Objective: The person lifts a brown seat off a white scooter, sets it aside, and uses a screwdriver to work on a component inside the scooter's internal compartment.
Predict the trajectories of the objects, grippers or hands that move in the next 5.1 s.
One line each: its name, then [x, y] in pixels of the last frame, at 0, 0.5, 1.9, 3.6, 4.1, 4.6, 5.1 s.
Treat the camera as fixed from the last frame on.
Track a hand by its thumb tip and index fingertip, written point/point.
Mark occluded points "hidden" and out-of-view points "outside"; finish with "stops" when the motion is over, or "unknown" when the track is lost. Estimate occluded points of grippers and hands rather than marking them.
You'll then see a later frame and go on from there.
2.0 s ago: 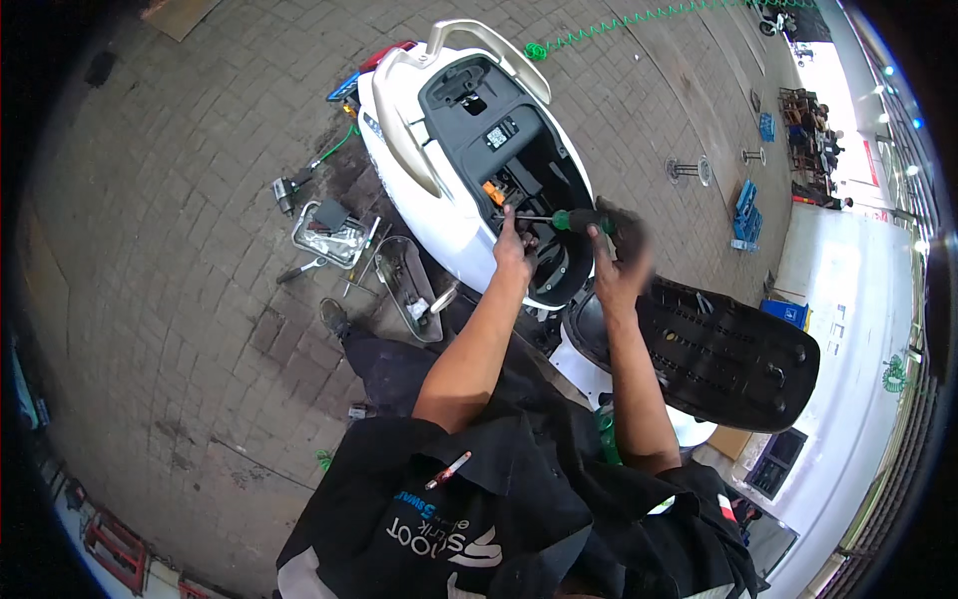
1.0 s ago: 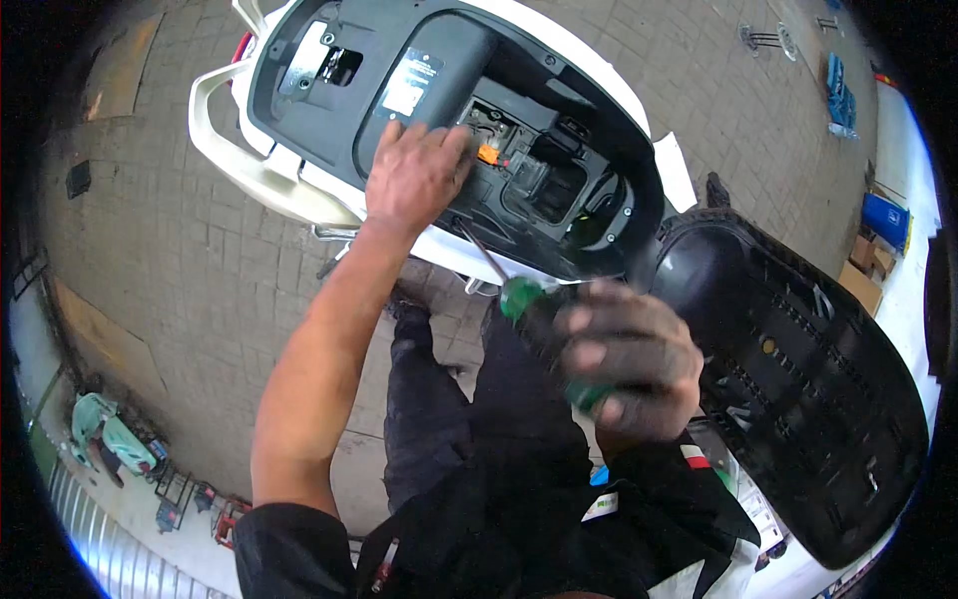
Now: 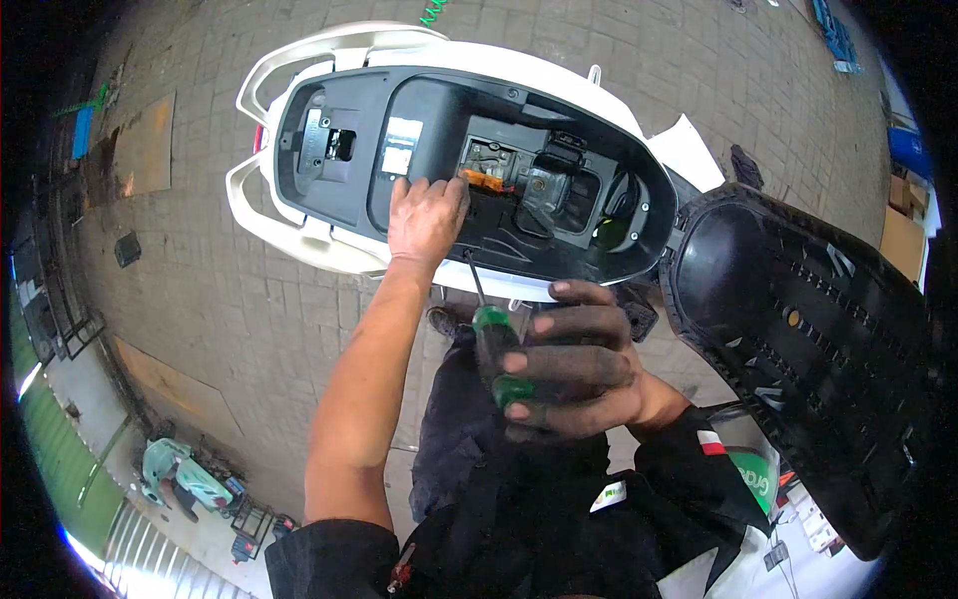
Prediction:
green and black screwdriver: [493, 322] [504, 314] [498, 314] [567, 282] [587, 273] [610, 246] [595, 187]
left hand: [462, 197]/[457, 189] [476, 197]/[469, 194] [473, 202]/[470, 203] [498, 246]/[529, 265] [513, 234]/[544, 248] [513, 259]/[526, 249] [512, 261]/[502, 256]
right hand: [519, 406]/[523, 416] [511, 407]/[523, 388] [520, 414]/[518, 411] [615, 326]/[534, 273] [597, 278]/[624, 244] [577, 225]/[634, 235] [627, 178]/[587, 125]

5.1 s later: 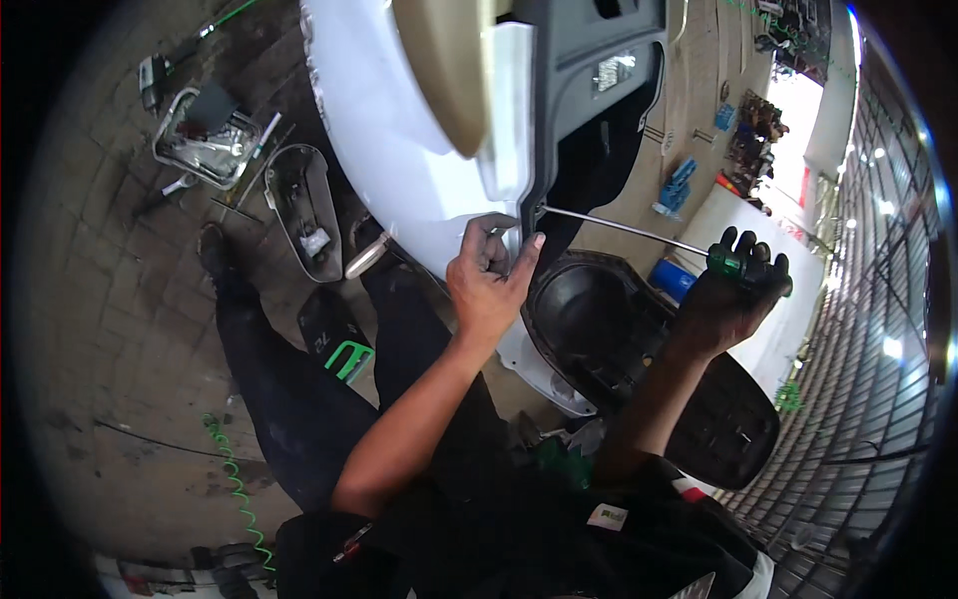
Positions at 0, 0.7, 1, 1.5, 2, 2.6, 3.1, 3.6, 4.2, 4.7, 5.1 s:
green and black screwdriver: [720, 259] [695, 300] [695, 309] [699, 305] [698, 305] [709, 303] [709, 304] [719, 301] [670, 278] [659, 282] [647, 281]
left hand: [534, 240]/[509, 225] [500, 242]/[481, 240] [483, 233]/[468, 222] [495, 238]/[482, 223] [490, 229]/[476, 214] [491, 225]/[482, 206] [515, 221]/[528, 188] [524, 216]/[528, 197] [531, 219]/[540, 195] [553, 235]/[567, 214] [564, 247]/[593, 223]
right hand: [784, 291]/[781, 258] [764, 399]/[763, 341] [743, 427]/[772, 337] [761, 415]/[795, 334] [767, 403]/[783, 344] [791, 357]/[772, 356] [782, 378]/[787, 332] [779, 385]/[788, 336] [735, 380]/[760, 317] [638, 271]/[678, 256] [619, 274]/[633, 248]

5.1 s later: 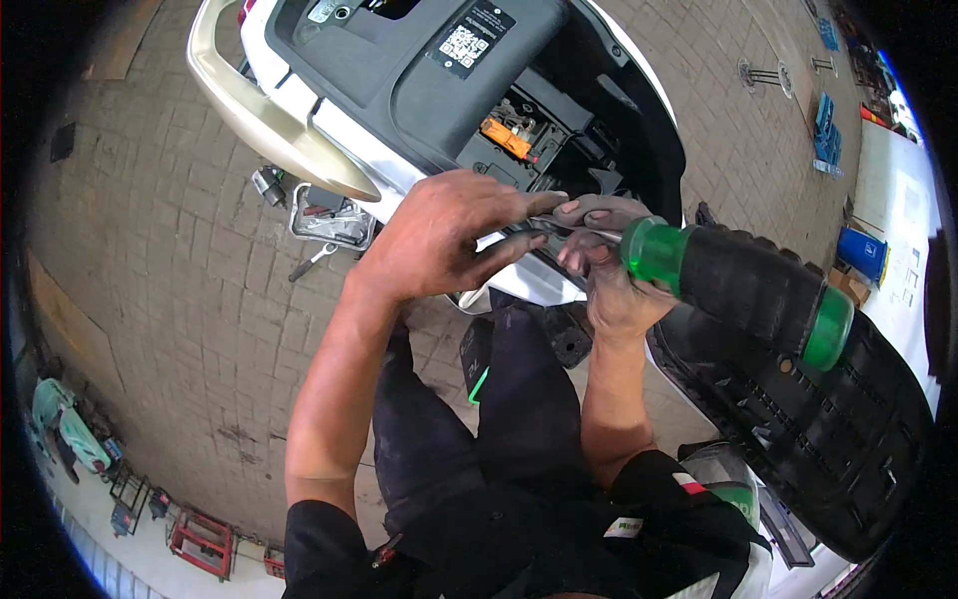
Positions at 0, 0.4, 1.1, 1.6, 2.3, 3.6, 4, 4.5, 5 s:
green and black screwdriver: [653, 252] [656, 260] [657, 261] [698, 248] [757, 241] [704, 177] [611, 147] [634, 165] [662, 164]
left hand: [528, 240]/[549, 202] [527, 232]/[536, 194] [491, 240]/[505, 172] [479, 235]/[494, 175] [479, 219]/[496, 206] [556, 289]/[492, 223] [546, 290]/[485, 228] [559, 283]/[502, 218] [564, 288]/[506, 215]
right hand: [569, 253]/[590, 213] [557, 252]/[595, 208] [586, 247]/[570, 215] [630, 257]/[616, 209] [743, 273]/[704, 238] [719, 228]/[636, 182] [533, 178]/[543, 131] [570, 190]/[569, 166] [584, 177]/[593, 163]

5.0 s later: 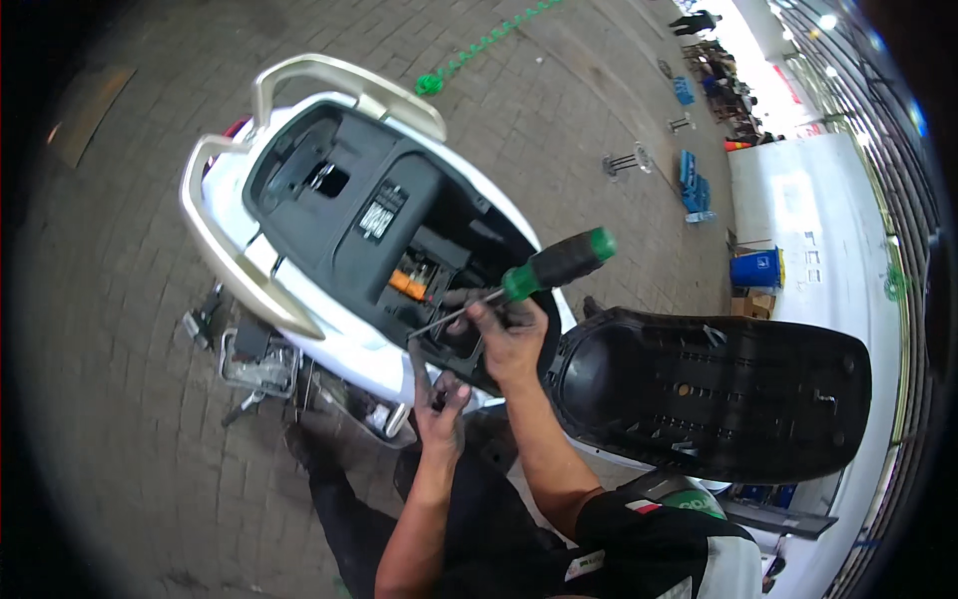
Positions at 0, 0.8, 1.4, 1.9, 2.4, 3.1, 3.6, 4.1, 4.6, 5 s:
green and black screwdriver: [518, 283] [536, 273] [547, 268] [583, 290] [579, 332] [566, 302] [556, 300] [585, 309] [564, 287] [545, 309]
left hand: [469, 391]/[415, 346] [470, 393]/[419, 344] [464, 397]/[418, 347] [469, 411]/[424, 363] [453, 402]/[405, 358] [457, 400]/[409, 358] [453, 407]/[424, 367] [585, 314]/[568, 278] [583, 317]/[548, 268] [576, 328]/[528, 295]
right hand: [466, 306]/[471, 294] [487, 307]/[483, 286] [498, 298]/[478, 281] [540, 317]/[518, 303] [526, 342]/[505, 334] [509, 321]/[489, 318] [496, 320]/[479, 316] [544, 320]/[549, 303] [640, 282]/[650, 250] [629, 304]/[646, 278]

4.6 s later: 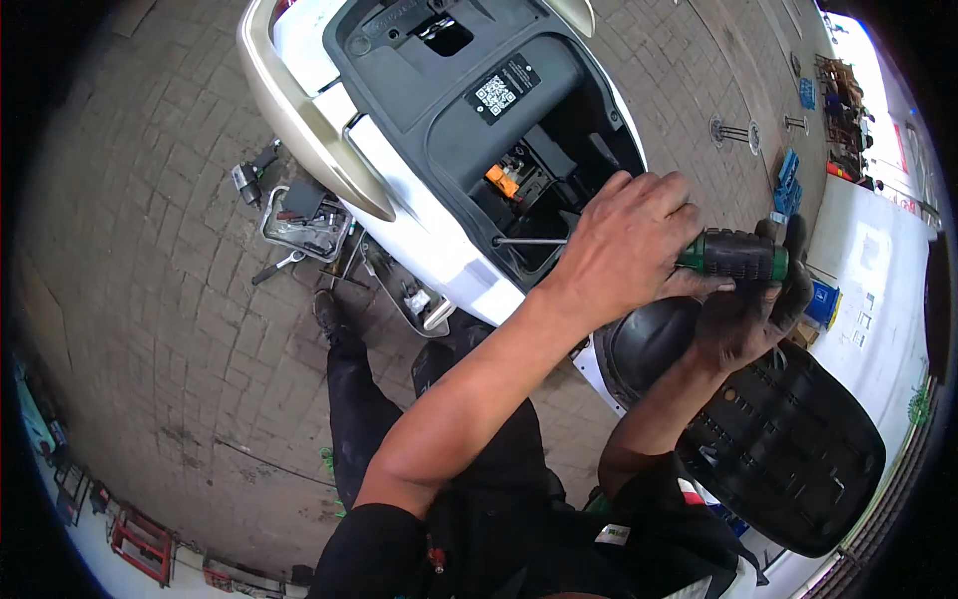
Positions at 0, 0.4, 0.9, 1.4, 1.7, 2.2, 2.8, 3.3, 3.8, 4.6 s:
green and black screwdriver: [695, 250] [674, 271] [682, 278] [667, 304] [634, 306] [647, 305] [655, 289] [643, 303] [635, 301] [616, 313]
left hand: [702, 293]/[687, 222] [696, 306]/[658, 244] [707, 251]/[665, 242] [682, 277]/[656, 264] [561, 158]/[534, 150] [513, 175]/[527, 166] [515, 172]/[519, 168] [515, 173]/[519, 167] [508, 172]/[526, 158] [510, 190]/[522, 177]
right hand: [774, 287]/[792, 256] [767, 312]/[791, 292] [774, 335]/[787, 307] [750, 369]/[774, 348] [727, 387]/[760, 376] [677, 367]/[748, 364] [675, 375]/[732, 343] [650, 385]/[706, 363] [652, 387]/[710, 353] [614, 372]/[656, 373]

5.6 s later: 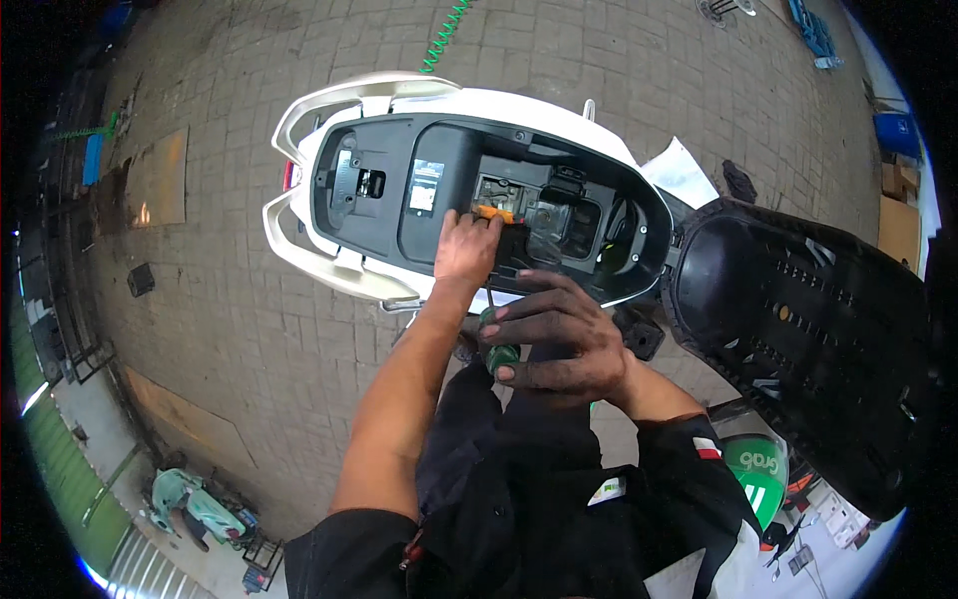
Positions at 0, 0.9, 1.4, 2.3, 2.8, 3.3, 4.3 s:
green and black screwdriver: [493, 322] [499, 316] [505, 318] [500, 318] [510, 314] [490, 324] [491, 319]

